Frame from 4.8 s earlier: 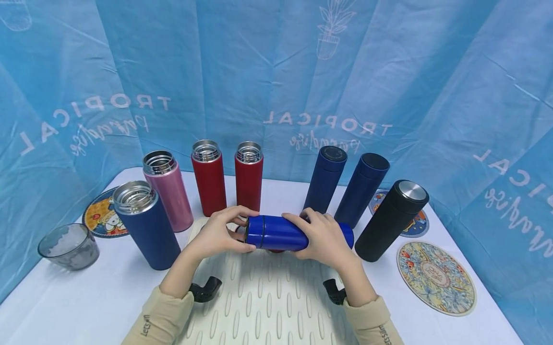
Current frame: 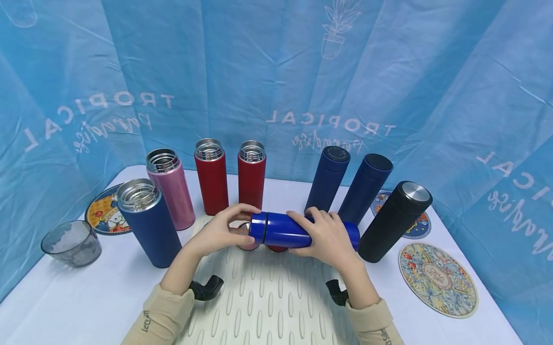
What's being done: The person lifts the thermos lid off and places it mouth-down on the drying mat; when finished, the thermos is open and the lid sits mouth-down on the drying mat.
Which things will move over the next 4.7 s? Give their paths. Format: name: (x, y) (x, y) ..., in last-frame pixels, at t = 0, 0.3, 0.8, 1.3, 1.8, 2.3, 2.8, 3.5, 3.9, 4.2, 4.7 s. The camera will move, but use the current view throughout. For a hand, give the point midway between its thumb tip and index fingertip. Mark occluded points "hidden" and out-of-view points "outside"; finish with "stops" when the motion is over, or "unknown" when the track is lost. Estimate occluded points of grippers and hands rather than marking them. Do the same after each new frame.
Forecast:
glossy blue thermos body: (310, 232) (309, 233) (310, 232) (311, 231) (310, 231) (310, 231) (312, 230) (314, 229) (314, 229) (316, 227) (310, 213)
left hand: (252, 224) (252, 220) (251, 215) (252, 216) (252, 223) (251, 218) (252, 213) (253, 216) (252, 211) stops

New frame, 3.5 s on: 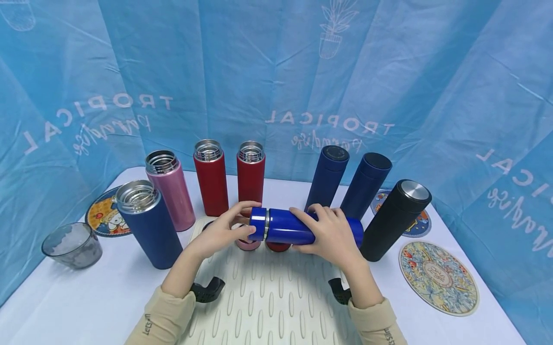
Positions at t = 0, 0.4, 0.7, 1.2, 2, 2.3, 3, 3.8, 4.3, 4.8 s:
glossy blue thermos body: (314, 228) (314, 228) (316, 226) (310, 212) (299, 184) (292, 182) (286, 185) stops
glossy blue lid with black top: (257, 223) (255, 222) (250, 221) (251, 222) (254, 225) (255, 226) (254, 227) (255, 227) (256, 227) (240, 237)
left hand: (253, 216) (251, 211) (247, 209) (248, 209) (249, 213) (250, 214) (250, 215) (251, 216) (252, 217) (241, 229)
right hand: (285, 228) (285, 228) (287, 226) (298, 211) (296, 177) (289, 173) (282, 173) (291, 181) (294, 204) (300, 215)

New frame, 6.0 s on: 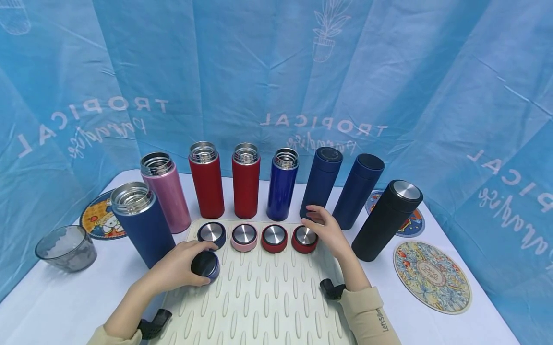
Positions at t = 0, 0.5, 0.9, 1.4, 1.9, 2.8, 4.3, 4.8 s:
left hand: (210, 263) (210, 264) (211, 265) (215, 248) (229, 227) (232, 219) (227, 222) (227, 222)
right hand: (298, 213) (299, 213) (298, 213) (298, 213) (297, 213) (315, 197) (320, 172) (315, 180)

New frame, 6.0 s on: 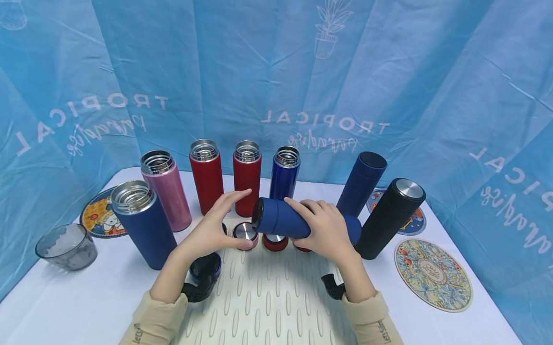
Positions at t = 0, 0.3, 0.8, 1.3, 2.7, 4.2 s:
matte navy lid with dark top: (264, 216) (262, 225) stops
left hand: (247, 216) (255, 224) (253, 230) (252, 225) (250, 217) (253, 225)
right hand: (282, 218) (278, 227) stops

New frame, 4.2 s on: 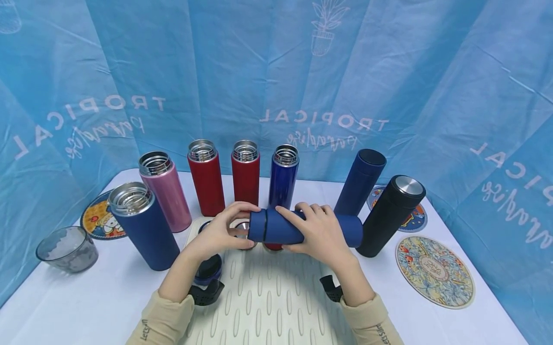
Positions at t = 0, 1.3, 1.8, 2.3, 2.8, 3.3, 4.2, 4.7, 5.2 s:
matte navy thermos body: (313, 228) (312, 229) (312, 229) (312, 228) (312, 228) (312, 228) (312, 228) (312, 228) (315, 216)
right hand: (275, 228) (274, 228) (273, 228) (275, 228) (274, 228) (275, 228) (274, 228) (276, 227) (288, 212)

